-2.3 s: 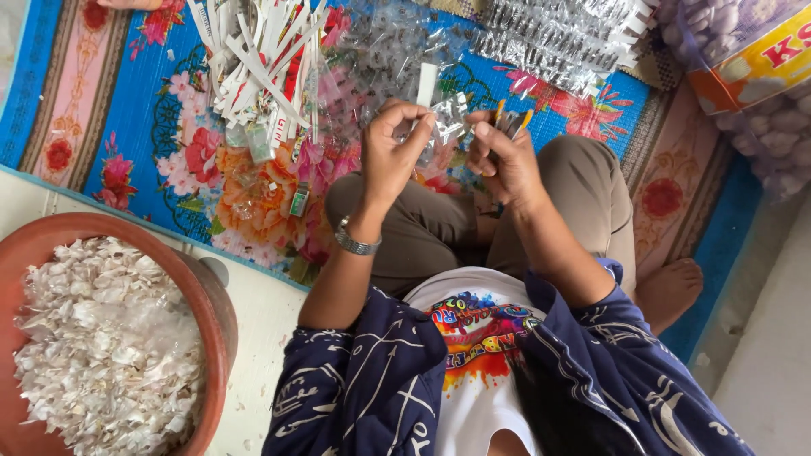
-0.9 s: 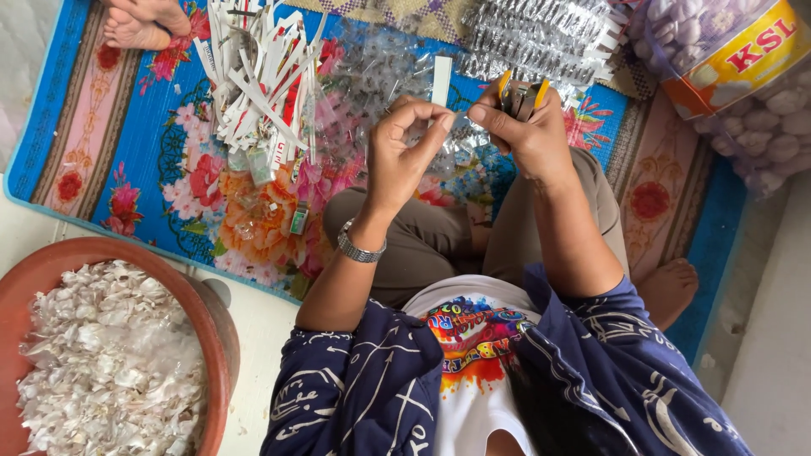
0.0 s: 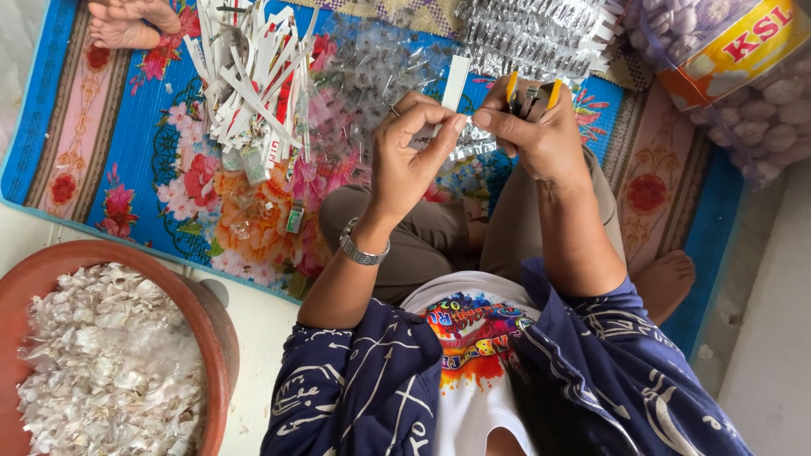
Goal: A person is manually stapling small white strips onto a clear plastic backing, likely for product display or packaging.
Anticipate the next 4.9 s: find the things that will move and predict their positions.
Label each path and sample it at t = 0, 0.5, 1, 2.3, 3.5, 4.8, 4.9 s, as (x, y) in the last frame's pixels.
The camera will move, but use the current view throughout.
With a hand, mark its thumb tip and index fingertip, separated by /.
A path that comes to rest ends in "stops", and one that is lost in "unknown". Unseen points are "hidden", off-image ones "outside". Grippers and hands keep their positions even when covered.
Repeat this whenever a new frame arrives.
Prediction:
yellow and metal stapler: (532, 99) (539, 101) (557, 114) (554, 115) (566, 110) (531, 93) (537, 84)
white strip with stapled clear packets: (452, 104) (457, 103) (460, 108) (485, 112) (473, 110) (484, 124) (479, 121)
left hand: (459, 122)/(456, 127) (465, 121)/(467, 122) (440, 121)/(473, 102) (471, 137)/(466, 123) (468, 131)/(465, 123) (478, 143)/(474, 135) (468, 143)/(465, 138)
right hand: (478, 114)/(486, 116) (481, 113)/(492, 119) (489, 131)/(502, 109) (489, 104)/(502, 109) (553, 82)/(523, 98) (474, 114)/(511, 123) (520, 104)/(533, 121)

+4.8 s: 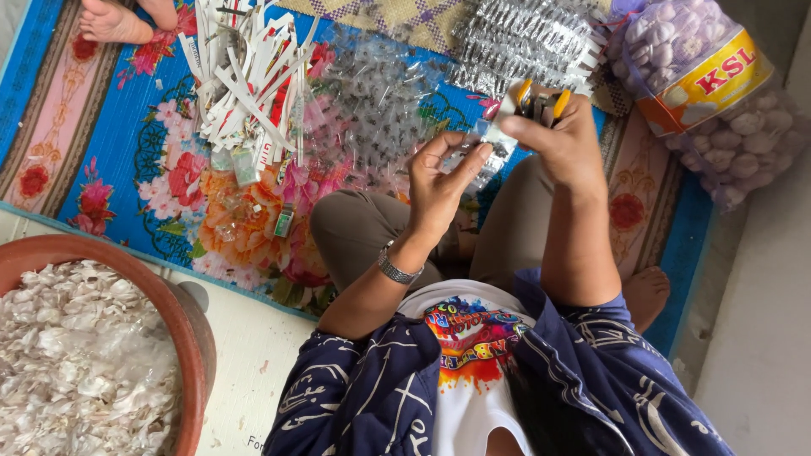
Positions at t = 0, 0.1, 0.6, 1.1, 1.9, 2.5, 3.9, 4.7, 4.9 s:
yellow and metal stapler: (541, 105) (547, 97) (532, 127) (516, 151) (510, 153) hidden (503, 136) (511, 118) (514, 122)
white strip with stapled clear packets: (494, 132) (490, 129) (486, 128) (494, 136) (485, 145) (472, 124) (436, 108) (451, 96) (453, 103)
left hand: (488, 149)/(484, 142) (479, 149)/(476, 144) (482, 149)/(475, 145) (486, 159)/(482, 152) (493, 167)/(482, 122) (472, 152)/(486, 146) (453, 134)/(456, 80) (443, 166)/(437, 105) (454, 185)/(444, 114)
right hand: (486, 121)/(520, 132) (531, 114)/(540, 132) (515, 151)/(524, 136) (483, 176)/(494, 145) (478, 175)/(493, 158) unknown

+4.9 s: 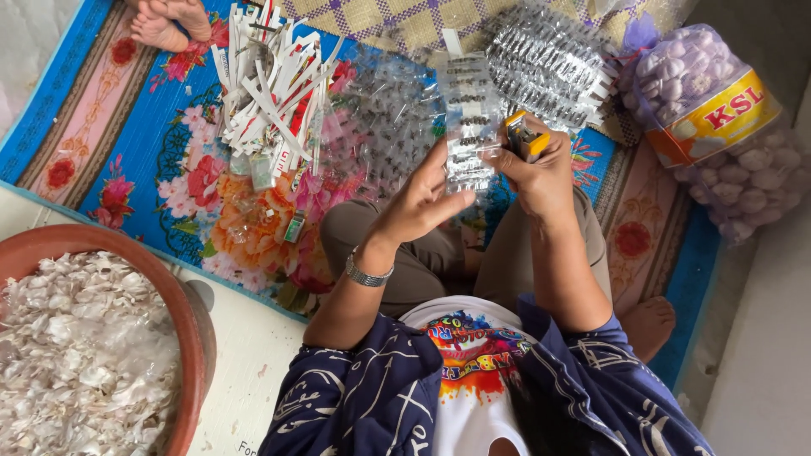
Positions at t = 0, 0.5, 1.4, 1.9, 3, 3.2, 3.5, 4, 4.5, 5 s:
yellow and metal stapler: (526, 137) (515, 150) (538, 128) (503, 145) (470, 147) (454, 134) (452, 130) (467, 123) (495, 143) (524, 142)
white strip with stapled clear packets: (469, 117) (466, 114) (490, 122) (461, 139) (393, 179) (395, 174) (387, 171) (382, 166) (431, 137) (428, 134)
small clear plastic packet: hidden hidden hidden hidden hidden hidden hidden (440, 127) (458, 159) (447, 144)
left hand: (465, 195)/(459, 126) (449, 146)/(456, 138) (468, 167)/(473, 162) (452, 176)/(455, 143) (376, 185)/(362, 178) (379, 181)/(379, 179) (372, 172)/(374, 172) (373, 164)/(381, 156) (433, 159)/(439, 136) (439, 141)/(440, 139)
right hand: (482, 151)/(501, 154) (477, 163)/(493, 163) (495, 143)/(509, 156) (462, 162)/(491, 179) (459, 152)/(466, 149) (441, 144)/(451, 130) (438, 139)/(444, 139) (445, 123)/(451, 129) (474, 168)/(468, 164) (476, 153)/(487, 127)

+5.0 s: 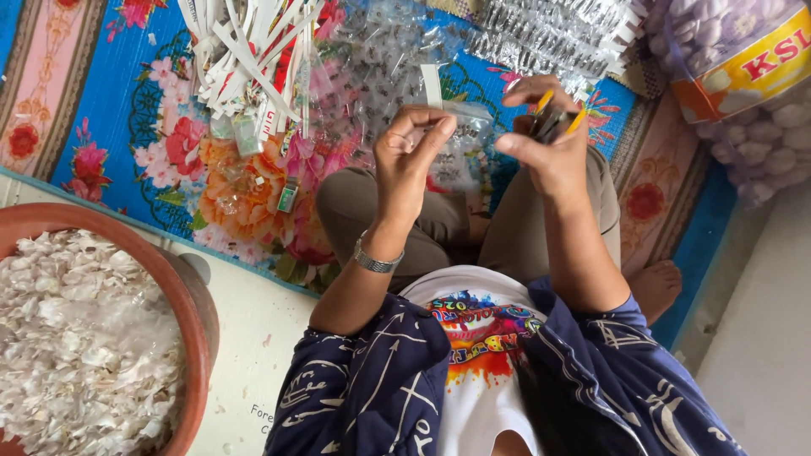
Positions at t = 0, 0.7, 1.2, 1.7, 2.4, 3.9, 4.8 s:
yellow and metal stapler: (554, 120) (541, 136) (553, 136) (557, 137) (557, 131) (513, 163) (470, 173)
white strip with stapled clear packets: (438, 114) (472, 128) (486, 134) (490, 134) (486, 135) (489, 151) (452, 170)
small clear plastic packet: (461, 127) (473, 143) (478, 142) (481, 139) (476, 143) (472, 146) hidden
left hand: (453, 123)/(453, 119) (458, 138)/(469, 100) (459, 152)/(465, 113) (489, 143)/(483, 129) (491, 150)/(483, 145) (485, 172)/(481, 166) (458, 184)/(440, 144)
right hand: (496, 135)/(508, 99) (489, 148)/(498, 147) (494, 128)/(509, 138) (501, 120)/(514, 134) (498, 125)/(513, 137) (479, 190)/(488, 162) (442, 194)/(444, 174)

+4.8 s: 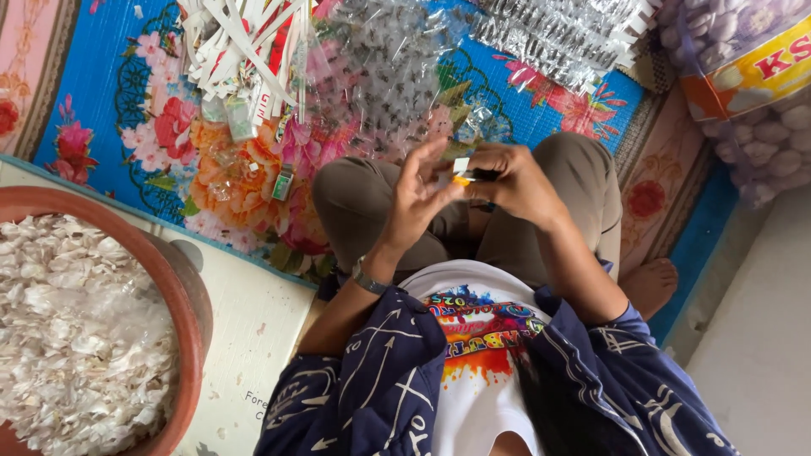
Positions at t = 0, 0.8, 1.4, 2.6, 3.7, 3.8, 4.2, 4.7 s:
yellow and metal stapler: (476, 175) (443, 121) (419, 86) (517, 123) (527, 148) (526, 149) (545, 135) (545, 131)
white strip with stapled clear packets: (457, 171) (351, 137) (323, 139) (431, 133) (464, 152) (467, 149) (475, 145) (475, 144)
small clear plastic packet: hidden hidden hidden (454, 143) (453, 158) (459, 160) (468, 158) (468, 155)
left hand: (464, 186)/(446, 142) (340, 139)/(321, 123) (313, 152)/(315, 144) (439, 145)/(437, 144) (460, 170)/(449, 133) (462, 156)/(457, 145) stops
right hand: (447, 195)/(450, 175) (424, 130)/(428, 128) (399, 94)/(404, 96) (463, 139)/(476, 126) (477, 148)/(500, 156) (476, 148)/(501, 157) (486, 139)/(509, 145) (484, 142)/(507, 143)

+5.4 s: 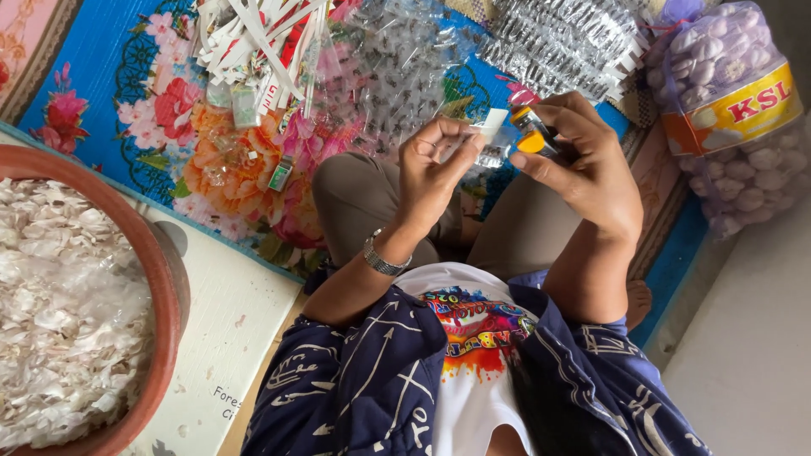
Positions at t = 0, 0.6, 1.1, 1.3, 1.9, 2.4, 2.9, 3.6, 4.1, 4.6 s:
yellow and metal stapler: (535, 134) (515, 154) (517, 159) (504, 167) (421, 132) (413, 73) (404, 65) (431, 80) (447, 64) (506, 101)
white strip with stapled clear packets: (489, 136) (488, 145) (486, 153) (462, 167) (404, 164) (331, 86) outside (321, 82) (337, 98) (423, 118)
small clear plastic packet: hidden hidden hidden hidden hidden hidden hidden hidden (397, 88) (449, 124)
left hand: (479, 140)/(476, 136) (487, 153)/(486, 146) (485, 163)/(481, 140) (491, 191)/(485, 142) (399, 168)/(394, 162) (313, 81)/(316, 87) outside (305, 86)/(324, 76) (344, 100)/(353, 89) (435, 119)/(435, 116)
right hand: (512, 157)/(522, 114) (484, 179)/(500, 137) (486, 180)/(497, 144) (477, 191)/(482, 154) (407, 150)/(409, 139) (391, 80)/(403, 86) (385, 72)/(393, 76) (408, 92)/(421, 92) (415, 77)/(426, 80) (460, 116)/(468, 105)

